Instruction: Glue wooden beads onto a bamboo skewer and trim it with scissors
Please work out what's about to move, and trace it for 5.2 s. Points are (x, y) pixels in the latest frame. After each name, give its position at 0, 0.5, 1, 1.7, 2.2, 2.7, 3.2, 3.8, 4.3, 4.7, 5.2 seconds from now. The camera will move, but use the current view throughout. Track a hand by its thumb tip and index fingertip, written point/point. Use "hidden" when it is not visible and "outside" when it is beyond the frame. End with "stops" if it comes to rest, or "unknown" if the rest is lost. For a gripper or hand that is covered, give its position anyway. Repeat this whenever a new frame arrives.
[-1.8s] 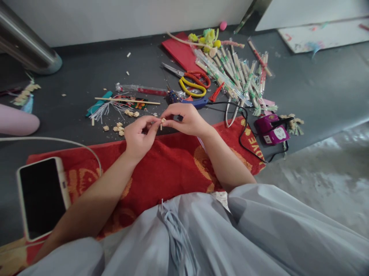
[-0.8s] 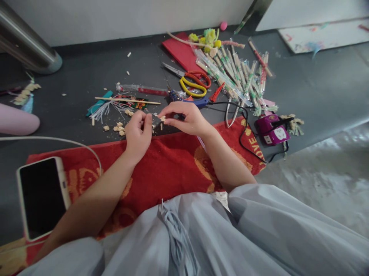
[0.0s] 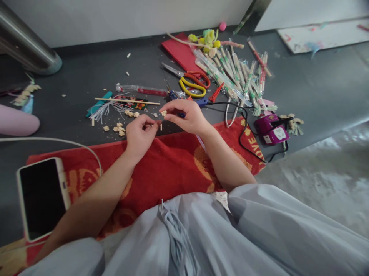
small wooden bead cluster: (164, 113) (163, 114) (163, 115) (163, 115) (162, 116) (162, 115) (160, 118) (159, 119) (159, 118) stops
left hand: (158, 122)/(154, 126) (158, 123)/(156, 127) (160, 122)/(156, 127) (152, 117)/(150, 126) (159, 123)/(156, 126) (149, 110)/(154, 121) (159, 120)/(159, 120) (160, 120)/(158, 125) (161, 118)/(158, 122) (159, 114)/(155, 122) (159, 115)/(154, 121)
right hand: (163, 117)/(159, 113) (162, 119)/(159, 114) (162, 119)/(159, 114) (161, 119)/(158, 115) (162, 119)/(157, 115) (161, 118)/(157, 114) (160, 123)/(153, 117) (158, 124)/(156, 119) (158, 123)/(155, 116) (170, 103)/(166, 106) (192, 100)/(191, 94)

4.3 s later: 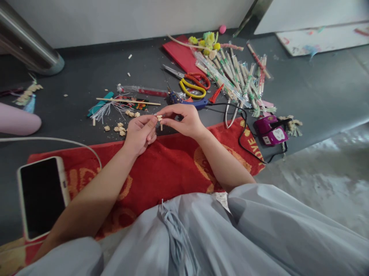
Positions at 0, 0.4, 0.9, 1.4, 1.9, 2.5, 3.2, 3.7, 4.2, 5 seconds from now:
small wooden bead cluster: (159, 118) (158, 115) (158, 117) (158, 117) (158, 116) (158, 116) (159, 118) (159, 116) (150, 111) (149, 109)
blue hot glue gun: (188, 103) (188, 103) (188, 103) (184, 106) (185, 107) (185, 107) (182, 106) (180, 99) (178, 94) (191, 85)
clear and red plastic chopstick wrapper: (143, 91) (143, 91) (143, 91) (143, 91) (143, 91) (143, 91) (143, 91) (134, 69) (136, 93) (143, 94)
left hand: (162, 118)/(158, 122) (159, 114)/(155, 122) (160, 115)/(155, 121) (159, 117)/(155, 122) (160, 118)/(155, 122) (161, 118)/(155, 121) (163, 118)/(157, 122) (162, 117)/(156, 121) (153, 111)/(147, 115) (150, 107)/(147, 116)
right hand: (158, 122)/(155, 116) (170, 103)/(167, 106) (192, 100)/(191, 95) (193, 107)/(189, 99) (193, 111)/(189, 98) (194, 111)/(188, 97) (196, 111)/(185, 100) (195, 109)/(186, 93) (185, 110)/(180, 98) (189, 88)/(195, 99)

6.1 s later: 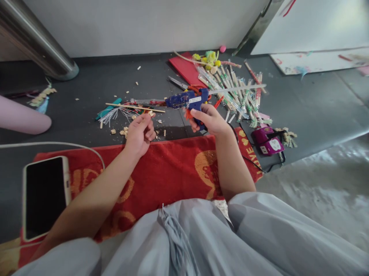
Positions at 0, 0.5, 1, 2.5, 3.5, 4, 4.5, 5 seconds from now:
right hand: (190, 110)/(186, 116) (184, 114)/(184, 119) stops

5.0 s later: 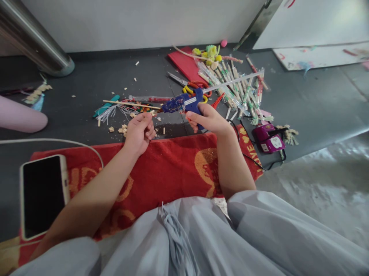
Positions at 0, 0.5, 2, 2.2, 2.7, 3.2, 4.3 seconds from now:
small wooden bead cluster: (152, 113) (152, 112) (108, 109) (108, 113) (109, 115) (141, 115) (150, 122)
blue hot glue gun: (186, 102) (189, 98) (189, 113) stops
left hand: (155, 112)/(150, 120) (153, 110)/(152, 116) (104, 110)/(108, 115) (104, 114)/(109, 119) (104, 116)/(111, 120) (138, 115)/(140, 118) (150, 121)/(147, 124)
right hand: (184, 114)/(189, 119) (189, 109)/(188, 104) (156, 124)/(155, 128) (142, 127)/(141, 130) (140, 130)/(140, 132) (165, 132)/(159, 133) (161, 127)/(167, 122)

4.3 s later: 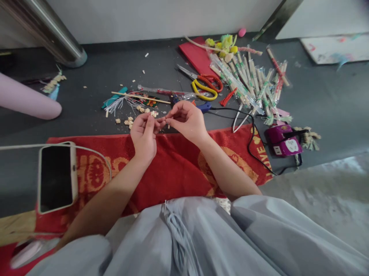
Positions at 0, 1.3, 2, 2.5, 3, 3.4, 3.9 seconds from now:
small wooden bead cluster: (154, 114) (162, 116) (164, 119) (165, 120) (166, 120) (170, 124) (171, 123)
left hand: (154, 114)/(152, 116) (161, 115)/(159, 121) (165, 119)/(162, 124) (168, 120)/(162, 124) (169, 121)/(164, 124) (171, 124)/(165, 129) (171, 122)/(167, 126)
right hand: (165, 120)/(172, 115) (173, 118)/(174, 116) (172, 118)/(173, 119) (172, 120)/(179, 120) (172, 120)/(178, 118) (171, 125)/(171, 113) (169, 126)/(175, 115)

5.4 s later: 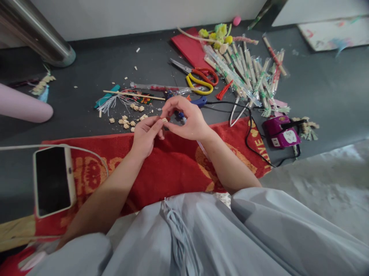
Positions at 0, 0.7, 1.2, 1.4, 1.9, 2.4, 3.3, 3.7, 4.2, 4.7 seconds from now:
left hand: (166, 121)/(164, 126) (166, 120)/(162, 123) (164, 121)/(162, 122) (163, 121)/(160, 123) (163, 122)/(158, 125) stops
right hand: (161, 123)/(163, 110) (165, 121)/(164, 112) (165, 121)/(164, 117) (164, 121)/(163, 118) (163, 123)/(161, 120) (163, 122)/(161, 118) (162, 124)/(159, 118) (161, 123)/(161, 119) (160, 125)/(163, 123) (159, 124)/(163, 123)

